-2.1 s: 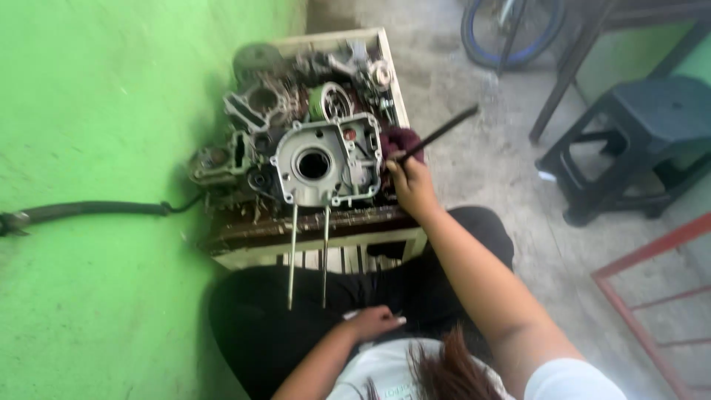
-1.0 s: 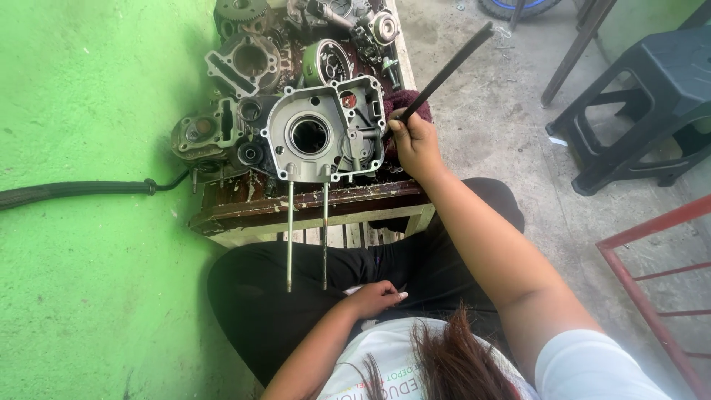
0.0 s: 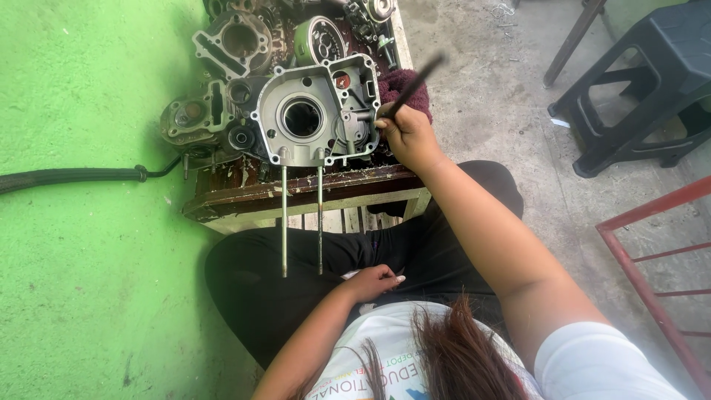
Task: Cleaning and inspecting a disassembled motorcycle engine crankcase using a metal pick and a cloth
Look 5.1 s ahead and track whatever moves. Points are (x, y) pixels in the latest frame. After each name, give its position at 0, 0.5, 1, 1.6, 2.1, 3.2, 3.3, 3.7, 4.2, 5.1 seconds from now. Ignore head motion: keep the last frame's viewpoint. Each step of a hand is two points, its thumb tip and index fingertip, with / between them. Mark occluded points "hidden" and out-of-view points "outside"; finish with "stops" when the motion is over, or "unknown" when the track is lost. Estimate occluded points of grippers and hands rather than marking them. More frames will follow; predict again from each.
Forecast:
long curved black rod (chain guide / pick): (413, 87) (420, 87) (446, 63) (421, 55) (429, 67) (425, 60) (417, 57) (417, 55) (435, 56) (450, 98)
left hand: (399, 282)/(394, 284) (399, 282)/(394, 284) (372, 251)/(379, 253) (317, 259)/(335, 268) (318, 261)/(327, 278) stops
right hand: (378, 117)/(377, 120) (378, 116)/(377, 121) (387, 109)/(382, 112) (395, 101)/(390, 108) (386, 111)/(383, 115) (387, 115)/(384, 120) (386, 114)/(384, 121) (386, 113)/(384, 119) (391, 105)/(388, 109) (386, 108)/(387, 108)

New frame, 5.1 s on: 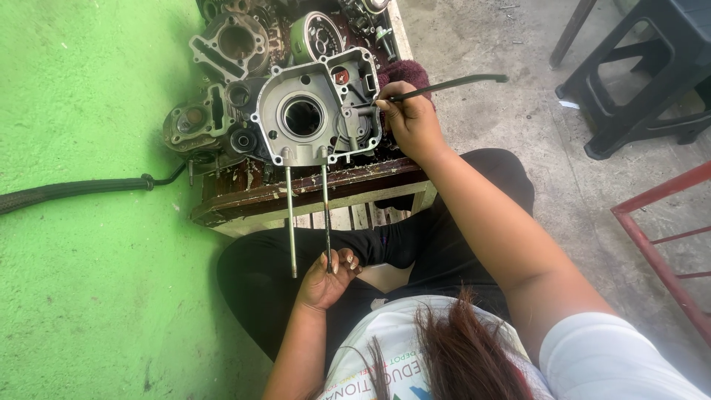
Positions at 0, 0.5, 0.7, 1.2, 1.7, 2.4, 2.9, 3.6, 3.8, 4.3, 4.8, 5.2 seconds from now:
long curved black rod (chain guide / pick): (444, 84) (462, 57) (428, 60) (422, 59) (420, 58) (422, 54) (425, 49) (421, 47) (418, 53) (419, 53) (421, 46) (427, 45)
right hand: (380, 99)/(380, 99) (385, 96)/(387, 98) (374, 108)/(381, 107) (373, 113)/(379, 111) (373, 113)/(378, 114) (375, 112)/(381, 111) (375, 110)/(381, 110) (376, 111)/(380, 111) (374, 112)/(379, 111) (373, 111)/(379, 110) stops

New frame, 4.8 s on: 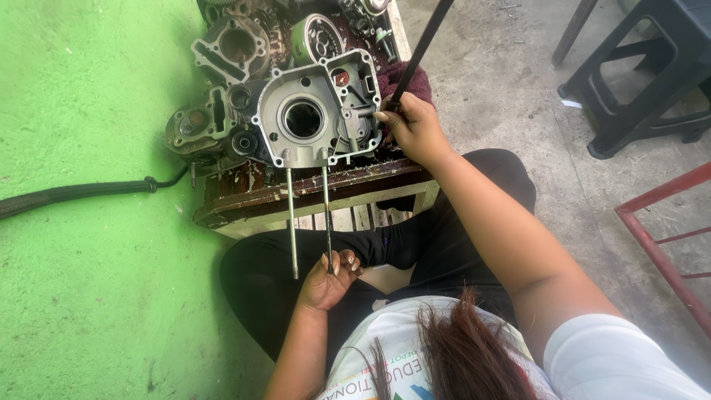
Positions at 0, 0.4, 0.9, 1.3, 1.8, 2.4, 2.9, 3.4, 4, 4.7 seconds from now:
long curved black rod (chain guide / pick): (421, 48) (428, 47) (421, 58) (419, 50) (422, 51) (454, 47) (439, 35) (483, 84) (434, 30) (431, 11)
left hand: (323, 255)/(332, 273) (324, 255)/(333, 273) (325, 255)/(333, 273) (324, 255)/(333, 272) (324, 255)/(333, 272) (324, 254)/(333, 272) (310, 257)/(317, 275) (313, 254)/(321, 271) (319, 252)/(329, 268) (328, 252)/(339, 267)
right hand: (379, 112)/(382, 112) (380, 111)/(382, 112) (380, 112)/(382, 113) (380, 116)/(382, 115) (379, 119)/(380, 119) (390, 101)/(391, 101) (389, 111)/(393, 107) (409, 105)/(400, 107) (393, 94)/(388, 97) (369, 90)/(374, 89)

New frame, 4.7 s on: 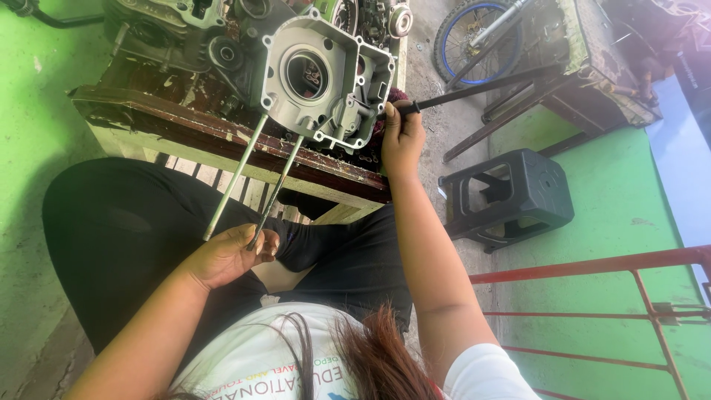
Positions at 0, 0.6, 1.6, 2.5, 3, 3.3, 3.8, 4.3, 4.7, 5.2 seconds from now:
long curved black rod (chain guide / pick): (475, 90) (467, 95) (467, 79) (454, 107) (465, 96) (466, 91) (446, 116) (423, 80) (456, 98) (449, 109)
right hand: (390, 107)/(392, 109) (383, 111)/(382, 117) (385, 110)/(383, 119) (379, 115)/(380, 121) (382, 114)/(381, 120) (383, 115)/(383, 122) (375, 117)/(377, 123) (376, 113)/(380, 122) stops

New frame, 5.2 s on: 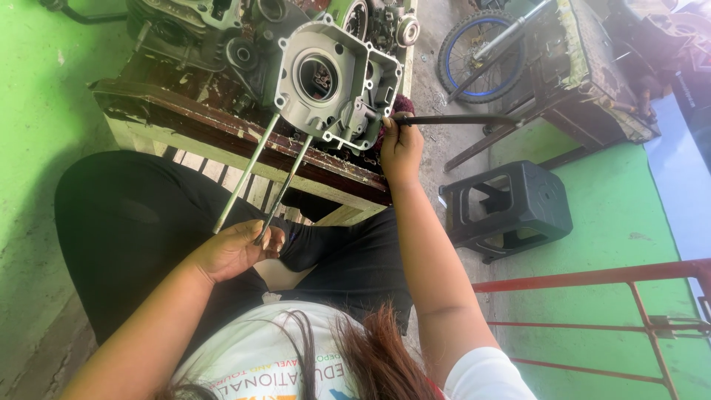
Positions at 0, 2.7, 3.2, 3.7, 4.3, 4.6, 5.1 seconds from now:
long curved black rod (chain guide / pick): (455, 119) (450, 157) (451, 149) (457, 149) (450, 143) (449, 139) (439, 142)
right hand: (388, 119)/(387, 124) (397, 137)/(399, 139) (398, 128)/(397, 130) (398, 135)/(398, 138) (396, 131)/(396, 133) stops

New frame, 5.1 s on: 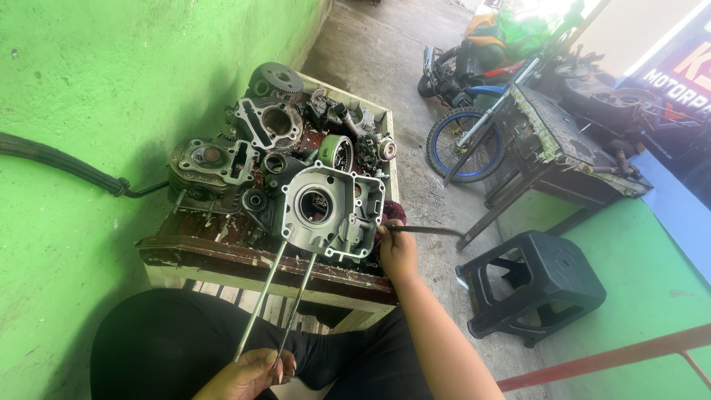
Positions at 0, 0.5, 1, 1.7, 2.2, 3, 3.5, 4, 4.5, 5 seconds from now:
long curved black rod (chain guide / pick): (427, 230) (430, 226) (440, 225) (443, 220) (443, 198) (438, 199) (436, 197) (439, 210) (422, 203) (444, 207)

